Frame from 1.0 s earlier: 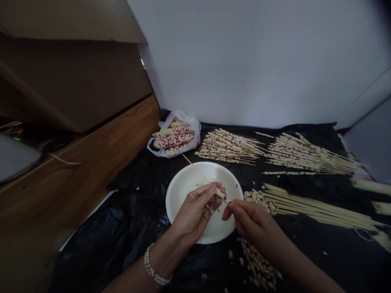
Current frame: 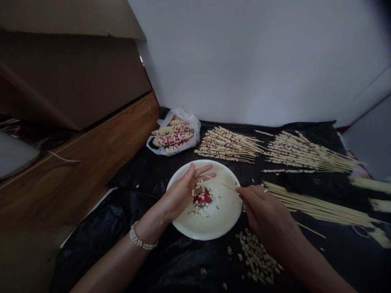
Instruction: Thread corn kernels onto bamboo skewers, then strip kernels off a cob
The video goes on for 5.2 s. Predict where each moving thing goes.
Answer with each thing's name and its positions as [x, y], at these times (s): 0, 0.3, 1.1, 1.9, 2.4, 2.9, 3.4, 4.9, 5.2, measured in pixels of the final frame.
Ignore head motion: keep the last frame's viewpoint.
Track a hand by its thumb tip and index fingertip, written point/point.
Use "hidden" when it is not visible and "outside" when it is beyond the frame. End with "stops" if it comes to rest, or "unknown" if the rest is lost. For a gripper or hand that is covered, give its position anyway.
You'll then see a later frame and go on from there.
bamboo skewer with corn kernels: [263, 203] [255, 205] [252, 202] [252, 204] [253, 205] [253, 206] [249, 212] [239, 224] [237, 224]
handful of loose corn kernels: [198, 195] [199, 211] [199, 211] [199, 211] [202, 209] [202, 199] [203, 191] [198, 193] [197, 194]
left hand: [195, 164]/[213, 168] [204, 185]/[210, 174] [211, 191]/[221, 190] [204, 186]/[209, 190] [221, 252]/[211, 231] [220, 205]/[204, 217] [201, 178]/[213, 176] [204, 184]/[207, 173] [205, 181]/[206, 173]
right hand: [248, 201]/[236, 197] [242, 201]/[231, 198] [240, 199]/[229, 198] [238, 196]/[230, 196] [238, 197]/[230, 199] [238, 196]/[230, 198] [239, 197]/[230, 190] [226, 209]/[216, 205] [226, 211]/[215, 208]

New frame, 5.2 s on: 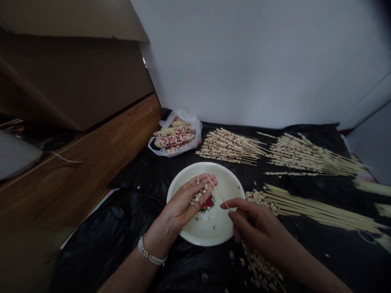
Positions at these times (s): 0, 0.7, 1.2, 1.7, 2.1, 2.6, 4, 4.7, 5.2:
handful of loose corn kernels: [199, 196] [195, 198] [196, 195] [198, 197] [200, 197] [208, 206] [194, 194] [197, 196] [201, 198]
left hand: [207, 183]/[208, 175] [203, 180]/[203, 172] [202, 179]/[204, 175] [205, 181]/[204, 175] [205, 179]/[208, 176] [217, 186]/[219, 185] [206, 184]/[200, 168] [206, 180]/[207, 176] [206, 182]/[210, 177]

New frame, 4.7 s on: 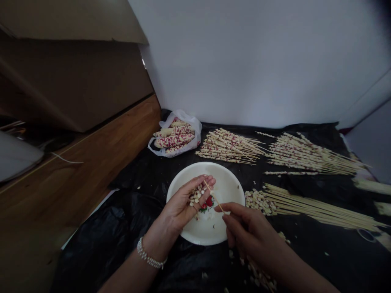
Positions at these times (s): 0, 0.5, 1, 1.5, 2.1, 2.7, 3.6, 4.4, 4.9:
left hand: [205, 180]/[206, 176] [205, 182]/[209, 177] [190, 172]/[204, 170] [202, 179]/[204, 172] [202, 179]/[203, 173] [203, 180]/[203, 175] [204, 182]/[204, 178] [205, 187]/[205, 173] [202, 182]/[203, 171]

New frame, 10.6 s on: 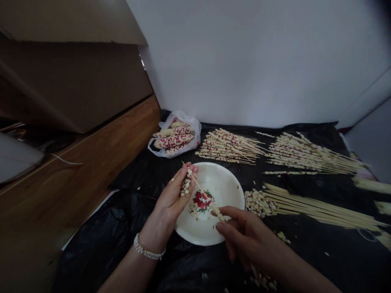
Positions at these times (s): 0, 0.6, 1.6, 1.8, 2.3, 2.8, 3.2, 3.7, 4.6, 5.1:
bamboo skewer with corn kernels: [218, 215] [222, 206] [235, 229] [235, 229] [235, 230] [232, 232] [232, 232] [231, 233] [230, 233] [233, 229]
handful of loose corn kernels: [186, 184] [203, 197] [201, 197] [201, 196] [202, 195] [201, 194] [202, 194] [200, 197] [201, 198] [207, 206]
left hand: [187, 169]/[188, 162] [205, 178]/[208, 176] [197, 184]/[210, 183] [199, 184]/[212, 179] [202, 183]/[212, 180] [203, 183]/[207, 174] [206, 187]/[208, 177] [206, 183]/[206, 178] [206, 182]/[209, 178] [213, 190]/[216, 187]
right hand: [215, 224]/[209, 222] [221, 213]/[220, 231] [219, 215]/[223, 227] [219, 215]/[221, 229] [218, 215]/[221, 228] [218, 216]/[221, 233] [217, 217]/[224, 235] [217, 216]/[223, 237] [217, 216]/[222, 236] [220, 212]/[221, 229]

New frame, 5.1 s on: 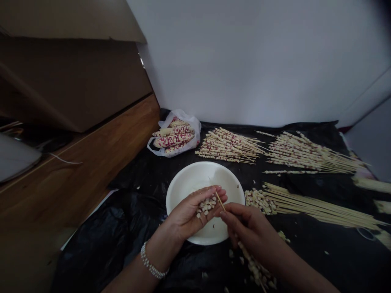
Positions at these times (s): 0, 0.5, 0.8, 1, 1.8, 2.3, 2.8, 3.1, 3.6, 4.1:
handful of loose corn kernels: [206, 205] [198, 194] [199, 195] [199, 194] [198, 193] [196, 193] [198, 195] [196, 195] [196, 195] [200, 197]
left hand: [213, 189]/[216, 186] [204, 181]/[203, 168] [205, 181]/[204, 171] [205, 180]/[205, 171] [203, 180]/[202, 171] [201, 179]/[199, 169] [204, 185]/[202, 175] [201, 192]/[198, 171] [203, 184]/[197, 171] [205, 181]/[207, 179]
right hand: [220, 211]/[222, 228] [218, 214]/[225, 235] [216, 216]/[225, 237] [216, 215]/[224, 237] [216, 218]/[224, 239] [214, 216]/[224, 238] [215, 218]/[222, 239] [214, 218]/[222, 239] [215, 216]/[221, 238] [215, 216]/[220, 236]

